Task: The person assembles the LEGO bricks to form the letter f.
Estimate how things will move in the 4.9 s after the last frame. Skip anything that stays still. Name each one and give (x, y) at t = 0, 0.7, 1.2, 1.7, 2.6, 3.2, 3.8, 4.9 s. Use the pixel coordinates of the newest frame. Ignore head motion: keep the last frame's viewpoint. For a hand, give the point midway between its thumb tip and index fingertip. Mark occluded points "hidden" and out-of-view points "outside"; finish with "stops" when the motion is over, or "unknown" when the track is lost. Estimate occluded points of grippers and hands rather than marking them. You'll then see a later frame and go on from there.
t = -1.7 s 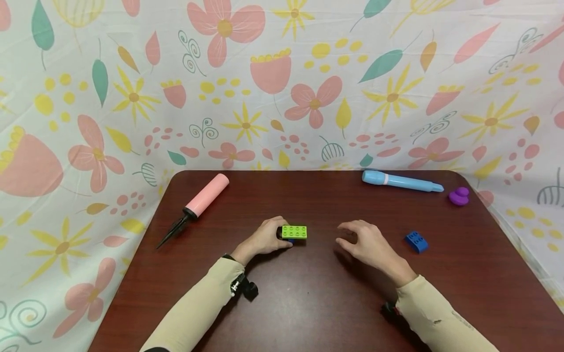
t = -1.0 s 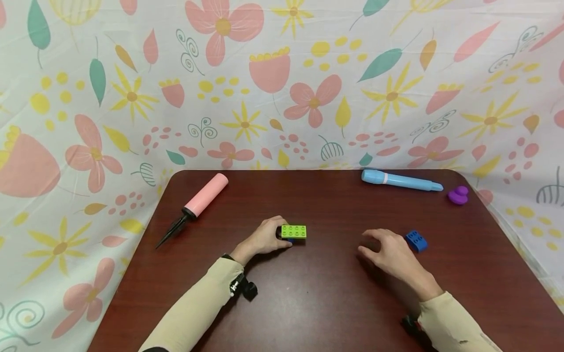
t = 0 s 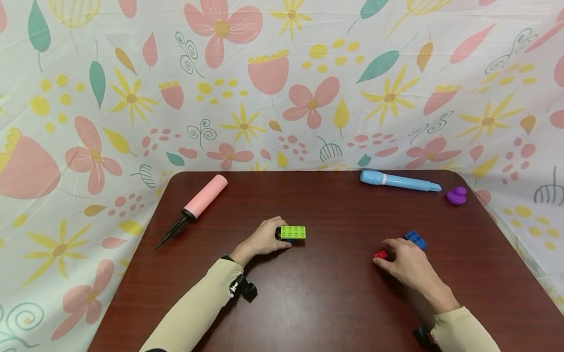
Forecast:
small red LEGO brick: (381, 255) (380, 255) (376, 252) (366, 247) (342, 238) (325, 234) (312, 230) (294, 227)
right hand: (387, 253) (387, 258) (383, 253) (373, 248) (349, 240) (332, 236) (318, 233) (302, 230)

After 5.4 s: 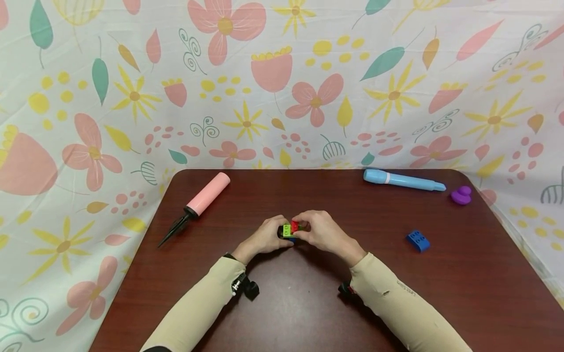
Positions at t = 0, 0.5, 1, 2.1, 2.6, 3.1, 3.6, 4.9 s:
right hand: (302, 229) (301, 229) (301, 228) (300, 230) (300, 231) (305, 225) (330, 216) (384, 220)

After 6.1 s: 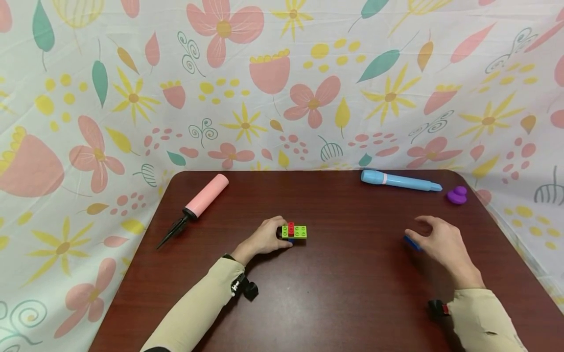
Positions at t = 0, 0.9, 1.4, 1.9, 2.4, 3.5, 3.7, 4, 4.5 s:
blue curved LEGO brick: (412, 242) (415, 237) (415, 237) (410, 236) (405, 235) (373, 229) (366, 228) (357, 228) (341, 227)
right hand: (419, 225) (421, 235) (422, 239) (417, 237) (412, 235) (378, 227) (372, 228) (363, 227) (346, 226)

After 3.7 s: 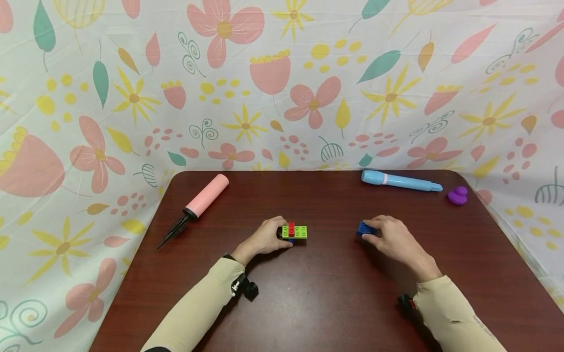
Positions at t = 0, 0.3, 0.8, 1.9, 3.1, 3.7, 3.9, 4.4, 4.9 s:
blue curved LEGO brick: (367, 229) (357, 228) (341, 227) (312, 226) (298, 225) (296, 225) stops
right hand: (373, 228) (363, 227) (347, 226) (317, 227) (302, 226) (301, 225) (302, 226) (302, 226) (303, 221)

